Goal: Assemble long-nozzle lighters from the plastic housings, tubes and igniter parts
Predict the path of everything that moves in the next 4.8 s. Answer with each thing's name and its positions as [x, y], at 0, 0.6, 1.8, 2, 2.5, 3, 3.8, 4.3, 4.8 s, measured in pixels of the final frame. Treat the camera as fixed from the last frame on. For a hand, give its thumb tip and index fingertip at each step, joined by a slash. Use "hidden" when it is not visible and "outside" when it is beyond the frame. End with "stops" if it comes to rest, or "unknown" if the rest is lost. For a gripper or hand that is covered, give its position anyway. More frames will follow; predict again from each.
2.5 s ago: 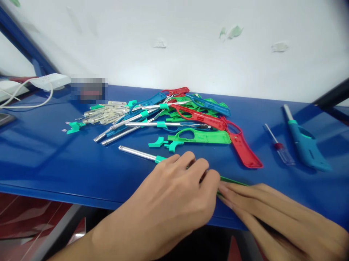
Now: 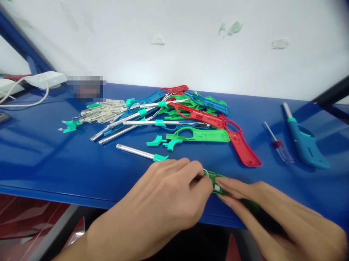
left hand: [188, 184]/[203, 190] [188, 179]/[196, 198] [189, 185]/[215, 183] [191, 185]/[215, 185] [198, 180]/[210, 184] [194, 180]/[222, 165] [195, 181]/[226, 162] [179, 171]/[198, 165] [166, 166]/[183, 168]
right hand: [235, 199]/[222, 187] [234, 202]/[221, 188] [233, 197]/[222, 192] [231, 196]/[223, 192] [228, 195]/[221, 189] [237, 191]/[230, 187] [233, 193]/[230, 189] [233, 190]/[228, 187] [233, 187]/[231, 185]

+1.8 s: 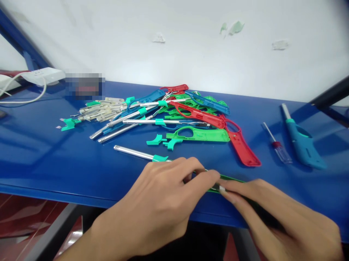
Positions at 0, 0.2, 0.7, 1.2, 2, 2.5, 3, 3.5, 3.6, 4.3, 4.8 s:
left hand: [189, 185]/[215, 182] [191, 185]/[215, 185] [199, 180]/[210, 183] [194, 180]/[223, 165] [195, 181]/[227, 162] [179, 170]/[198, 165] [167, 166]/[183, 168] [194, 177]/[193, 176] [196, 179]/[200, 181] [179, 179]/[201, 185] [192, 173]/[204, 181]
right hand: [232, 197]/[222, 192] [231, 196]/[223, 192] [228, 195]/[221, 189] [237, 191]/[229, 187] [233, 193]/[229, 189] [233, 190]/[228, 187] [233, 186]/[231, 185] [235, 187]/[232, 186] stops

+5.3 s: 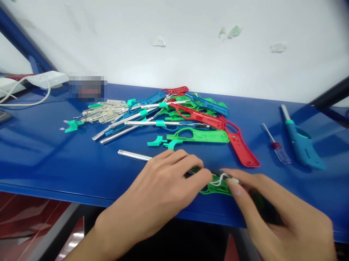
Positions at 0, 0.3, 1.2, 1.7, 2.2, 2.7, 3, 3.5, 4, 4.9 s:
green lighter housing half: [221, 186] [221, 187] [218, 188] [218, 189] [218, 193] [217, 193] [214, 193] [214, 190] [215, 190] [220, 188]
metal nozzle tube with teal collar and wired igniter: [151, 159] [147, 164] [147, 164] [146, 166] [140, 175] [140, 174] [140, 173] [141, 170] [141, 171] [142, 173]
left hand: [194, 176]/[206, 182] [196, 177]/[202, 184] [188, 169]/[199, 171] [197, 176]/[208, 172] [194, 169]/[201, 176] [198, 186]/[203, 162] [177, 186]/[189, 169] [179, 182]/[192, 179] [183, 190]/[206, 184] [191, 190]/[212, 197]
right hand: [233, 184]/[226, 178] [234, 184]/[225, 180] [239, 196]/[223, 189] [238, 192]/[225, 187] [237, 205]/[217, 192] [236, 194]/[224, 192] [232, 196]/[221, 190] [239, 204]/[219, 197] [243, 207]/[217, 194] [241, 205]/[222, 199]

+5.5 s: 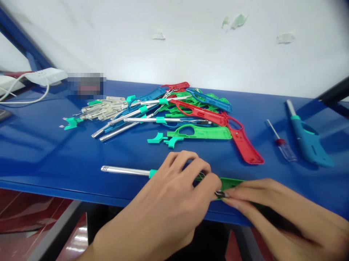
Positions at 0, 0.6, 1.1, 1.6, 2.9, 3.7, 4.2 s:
left hand: [195, 191]/[208, 197] [200, 191]/[211, 194] [204, 192]/[221, 196] [205, 193]/[218, 202] [188, 188]/[216, 196] [199, 193]/[207, 202] [199, 190]/[205, 204]
right hand: [238, 201]/[230, 203] [235, 200]/[229, 201] [239, 201]/[230, 206] [240, 204]/[233, 214] [237, 200]/[224, 200] [234, 202]/[222, 200] [233, 206]/[227, 203]

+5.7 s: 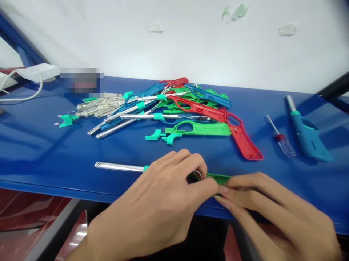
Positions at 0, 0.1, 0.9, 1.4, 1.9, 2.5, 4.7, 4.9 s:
left hand: [193, 183]/[206, 197] [194, 184]/[205, 200] [195, 189]/[212, 192] [191, 188]/[208, 197] [188, 183]/[207, 195] [181, 180]/[208, 193] [196, 186]/[217, 202] [191, 186]/[210, 205]

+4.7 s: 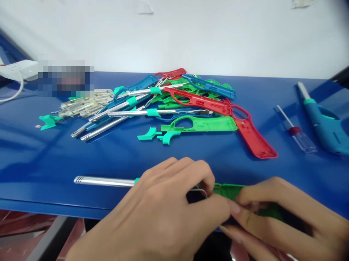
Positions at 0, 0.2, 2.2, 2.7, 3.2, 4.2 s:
left hand: [199, 196]/[225, 216] [193, 195]/[217, 218] [182, 190]/[219, 216] [185, 190]/[215, 216] [195, 198]/[218, 220] [203, 205]/[215, 206]

